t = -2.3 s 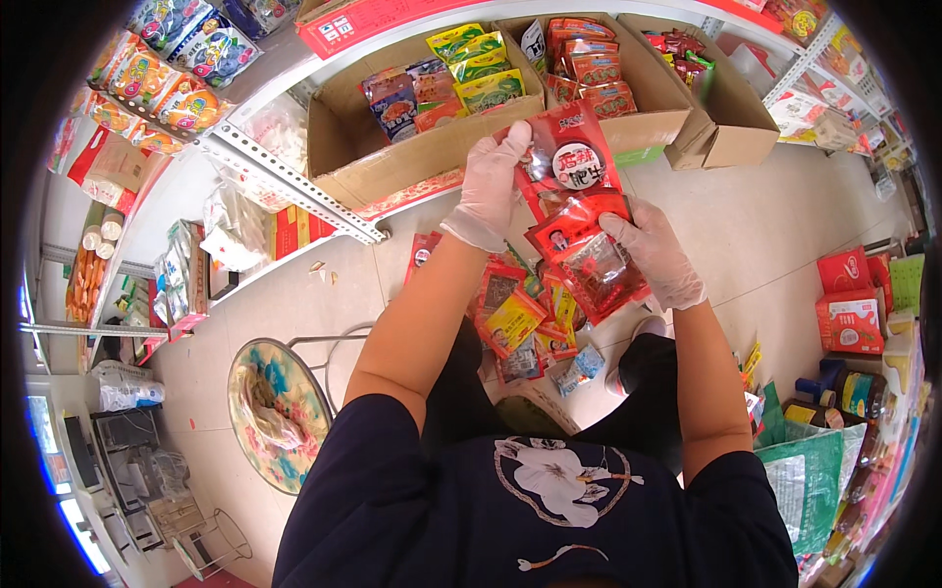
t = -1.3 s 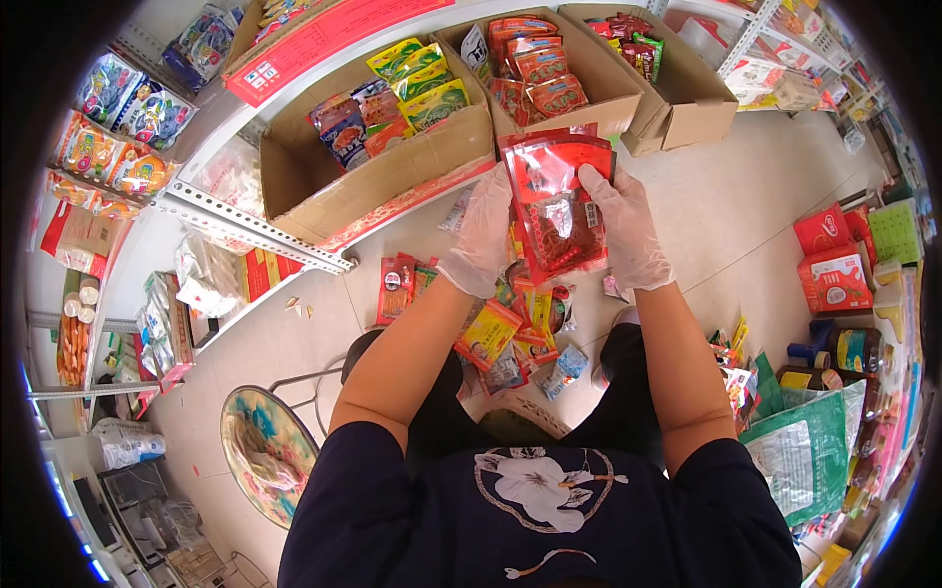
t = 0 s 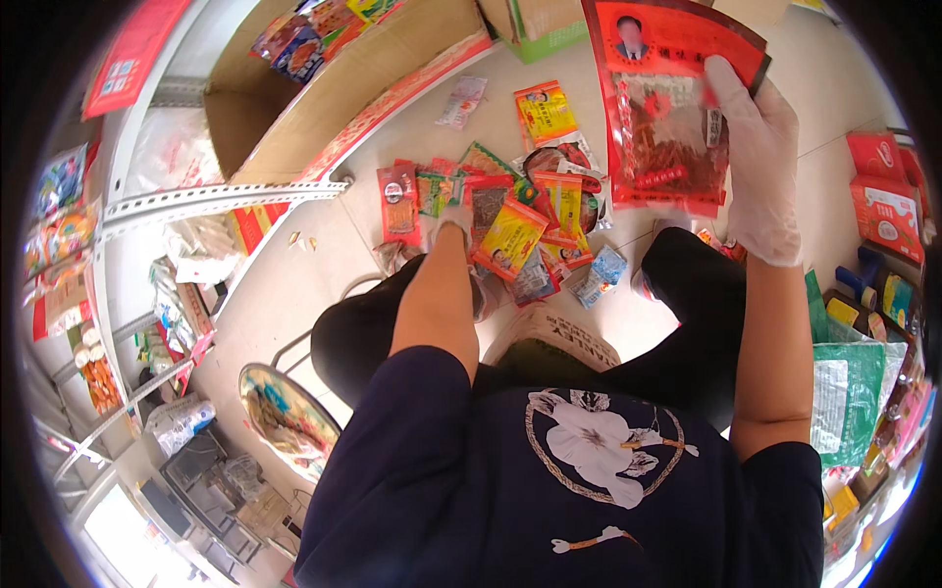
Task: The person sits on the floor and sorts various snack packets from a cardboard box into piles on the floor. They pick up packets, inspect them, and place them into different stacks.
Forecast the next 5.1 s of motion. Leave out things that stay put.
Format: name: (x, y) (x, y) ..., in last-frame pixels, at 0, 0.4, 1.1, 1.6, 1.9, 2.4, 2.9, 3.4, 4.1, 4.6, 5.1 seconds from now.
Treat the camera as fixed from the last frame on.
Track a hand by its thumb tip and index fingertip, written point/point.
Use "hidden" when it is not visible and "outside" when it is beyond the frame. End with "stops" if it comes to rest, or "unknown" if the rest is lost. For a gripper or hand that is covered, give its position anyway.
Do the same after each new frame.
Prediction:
stack of red snack packets: (670, 110) (687, 117) (598, 208) (618, 208) (628, 200) (621, 139) (611, 119) (594, 139) (671, 138) (688, 145) (614, 213)
red-orange snack packet: (489, 203) (489, 203) (547, 158) (577, 103) (579, 96) (554, 31) hidden hidden hidden hidden hidden
red snack packet with round white label: (399, 204) (399, 204) (399, 204) (399, 204) (399, 204) (399, 204) (399, 204) (399, 204) (399, 204) (418, 167) (428, 124)
left hand: (451, 230)/(449, 222) (487, 237)/(479, 230) (564, 130)/(574, 108) (602, 85)/(570, 72) (384, 14)/(407, 25) (497, 34)/(533, 23) (540, 35)/(580, 31) (546, 61)/(562, 52) (405, 185)/(397, 179) (422, 170)/(414, 168) (443, 72)/(456, 63)
right hand: (720, 63)/(706, 52) (727, 77)/(712, 71) (592, 175)/(585, 154) (610, 161)/(599, 138) (637, 143)/(624, 130) (652, 84)/(630, 80) (639, 54)/(619, 51) (625, 71)/(611, 71) (717, 85)/(707, 85) (728, 103)/(720, 101) (614, 142)/(602, 112)

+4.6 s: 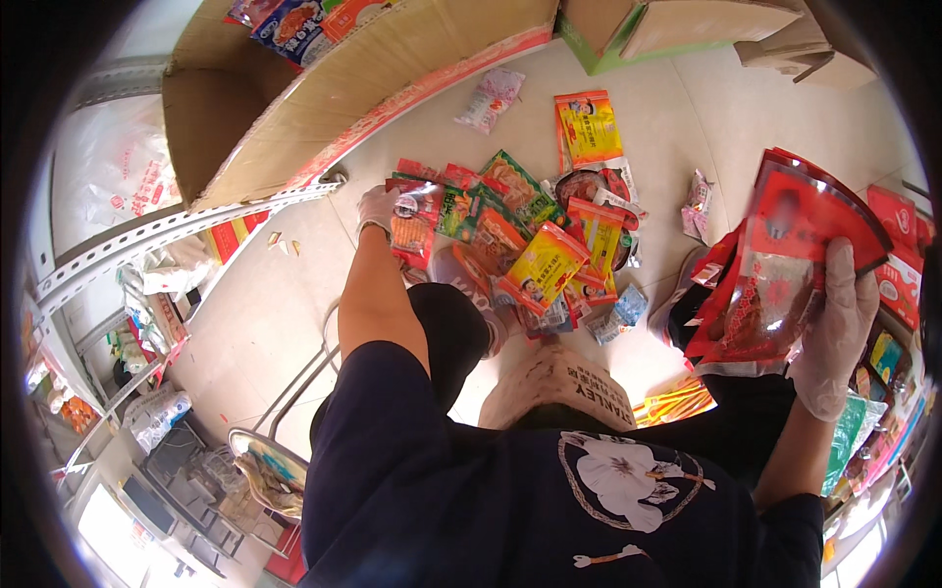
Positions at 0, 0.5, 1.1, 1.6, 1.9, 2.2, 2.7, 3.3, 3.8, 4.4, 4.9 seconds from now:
stack of red snack packets: (780, 268) (695, 350) (693, 365) (726, 358) (718, 314) (753, 306) (734, 258) (709, 257) (280, 106) (192, 69) (236, 88)
red snack packet with round white label: (414, 220) (584, 252) (765, 434) (768, 345) (850, 363) (891, 346) hidden hidden hidden hidden hidden
left hand: (398, 188)/(387, 183) (464, 95)/(481, 78) (723, 265)/(686, 178) (464, 19)/(445, 38) (690, 122)/(710, 116) (774, 205)/(777, 161) (744, 170)/(728, 148) (731, 168)/(730, 146) (153, 75)/(175, 40) (153, 80)/(135, 60) (214, 123)/(201, 93)
right hand: (839, 244)/(825, 225) (727, 279)/(709, 218) (703, 311)/(695, 278) (759, 298)/(741, 265) (770, 245)/(744, 209) (817, 216)/(781, 182) (801, 178)/(789, 128) (794, 177)/(767, 146) (845, 180)/(806, 155) (785, 229)/(759, 221) (756, 241)/(735, 239)

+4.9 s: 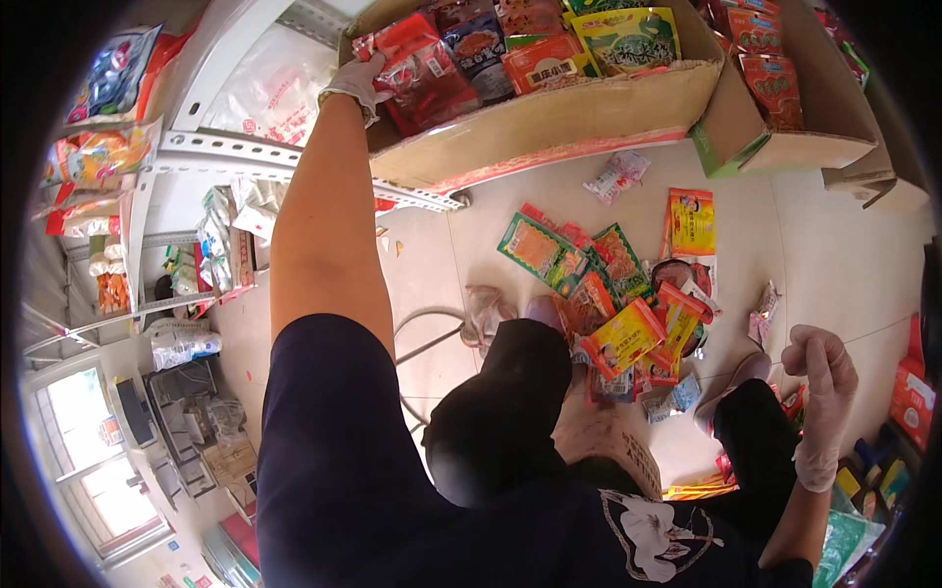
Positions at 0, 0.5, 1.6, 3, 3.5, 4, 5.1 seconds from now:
stack of red snack packets: (419, 73) (418, 66) (428, 75) (412, 53) stops
blue snack packet: (478, 53) (478, 53) (478, 53) (478, 53) (469, 33) (467, 25) (470, 41)
left hand: (388, 94)/(384, 63) (387, 71)/(382, 56) (409, 67)/(391, 55) (435, 104)/(446, 98) (478, 115)/(492, 107) (501, 86)/(503, 75) (569, 258)/(576, 246)
right hand: (813, 338)/(799, 336) (813, 331)/(801, 336) (799, 326)/(787, 329) (788, 319)/(778, 316) (793, 334)/(783, 329) (788, 330)/(779, 323) (770, 380)/(761, 367)

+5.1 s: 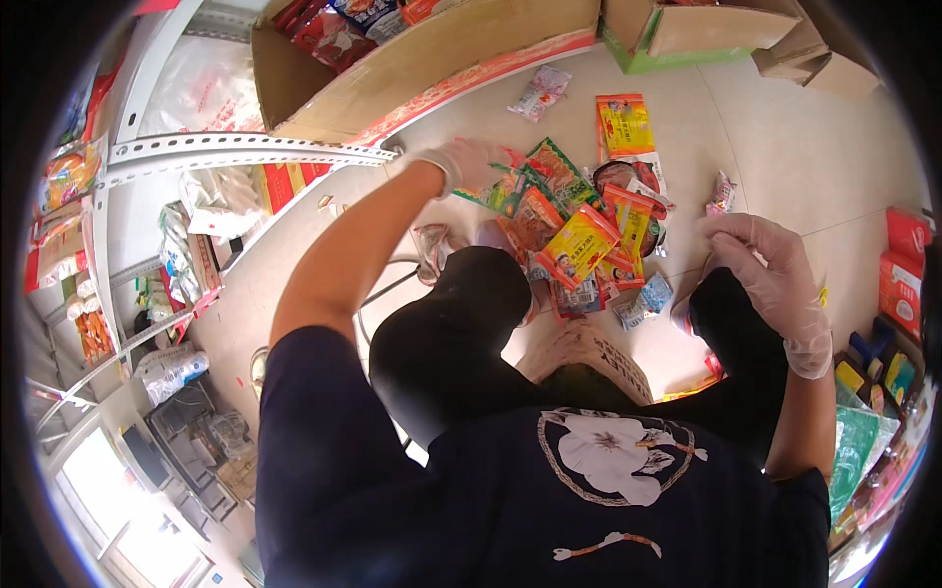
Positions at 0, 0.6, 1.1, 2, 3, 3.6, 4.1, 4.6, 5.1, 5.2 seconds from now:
green snack packet: (495, 188) (495, 188) (472, 197) (648, 202) (655, 245) (676, 206) (770, 216) (789, 222) stops
left hand: (499, 178)/(506, 168) (483, 187)/(494, 168) (484, 194)/(484, 171) (605, 100)/(613, 108) (547, 79)/(546, 94) (664, 159)/(657, 163) (545, 183)/(551, 177) (547, 209)/(554, 205) stops
right hand: (720, 242)/(708, 231) (722, 239)/(712, 233) (723, 251)/(716, 239) (676, 190)/(658, 166) (674, 219)/(667, 197) (722, 152)/(699, 145) (829, 183)/(808, 166) (846, 204)/(830, 177) stops

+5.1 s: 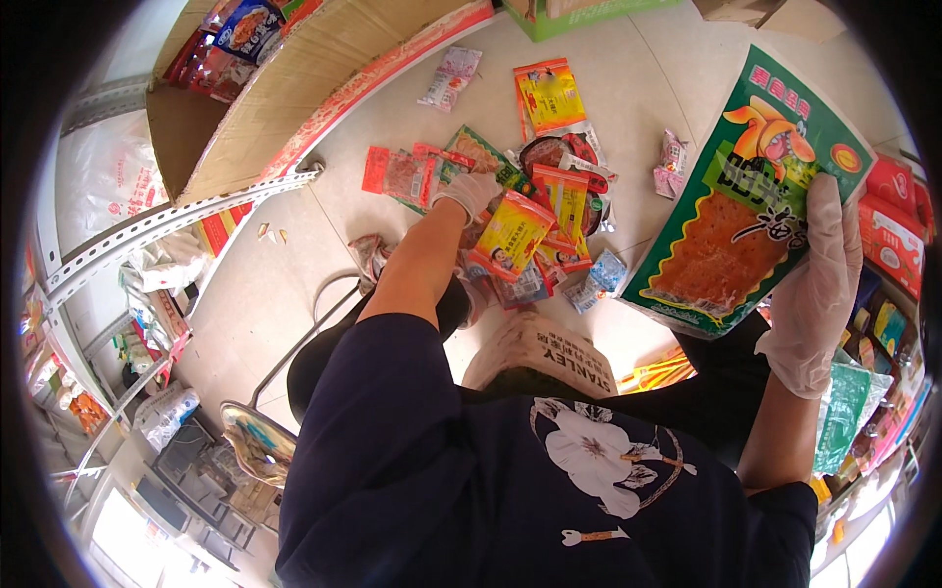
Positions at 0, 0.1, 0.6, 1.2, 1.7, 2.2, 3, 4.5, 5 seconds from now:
green snack packet: (743, 198) (742, 199) (752, 200) (753, 204) (726, 227) (666, 60) outside (610, 161) (781, 184)
green snack packet: (481, 156) (481, 156) (481, 154) (474, 157) (545, 143) (686, 303) (728, 258) hidden hidden
left hand: (483, 196)/(488, 192) (480, 196)/(485, 192) (495, 182)/(496, 178) (502, 183)/(500, 175) (492, 135)/(483, 126) (573, 155)/(579, 99) (648, 138)/outside (592, 12)/(594, 6) (476, 168)/(484, 154)
right hand: (824, 184)/(792, 144) (823, 187)/(789, 143) (834, 202)/(801, 158) (829, 192)/(795, 155) (798, 185)/(755, 158) (751, 164)/(685, 130) (768, 97)/(731, 82) (705, 88)/(669, 62) (842, 177)/(817, 148)

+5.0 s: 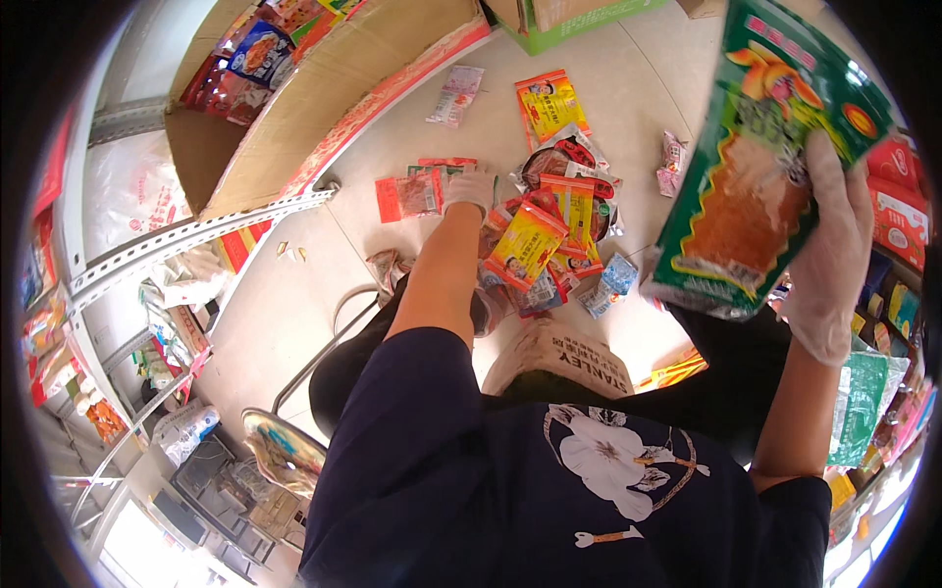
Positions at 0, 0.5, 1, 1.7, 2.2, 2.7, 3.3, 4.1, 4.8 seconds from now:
green snack packet: (765, 162) (755, 171) (740, 254) (640, 204) (611, 199) (630, 209) (613, 239) (564, 177) (602, 155)
green snack packet: (446, 181) (472, 189) (682, 243) hidden hidden hidden hidden hidden hidden
left hand: (485, 182)/(492, 167) (487, 186)/(489, 176) (579, 306)/(626, 326) (598, 121)/(603, 96) (568, 108)/(576, 85) (582, 67)/(547, 31) (373, 27)/(403, 46) (459, 3)/(494, 6) (566, 114)/(550, 64)
right hand: (821, 143)/(796, 121) (808, 135)/(771, 112) (794, 165)/(729, 146) (674, 130)/(639, 116) (645, 99)/(613, 100) (698, 77)/(691, 60) (736, 90)/(714, 42) (618, 65)/(578, 27) (659, 85)/(619, 72)

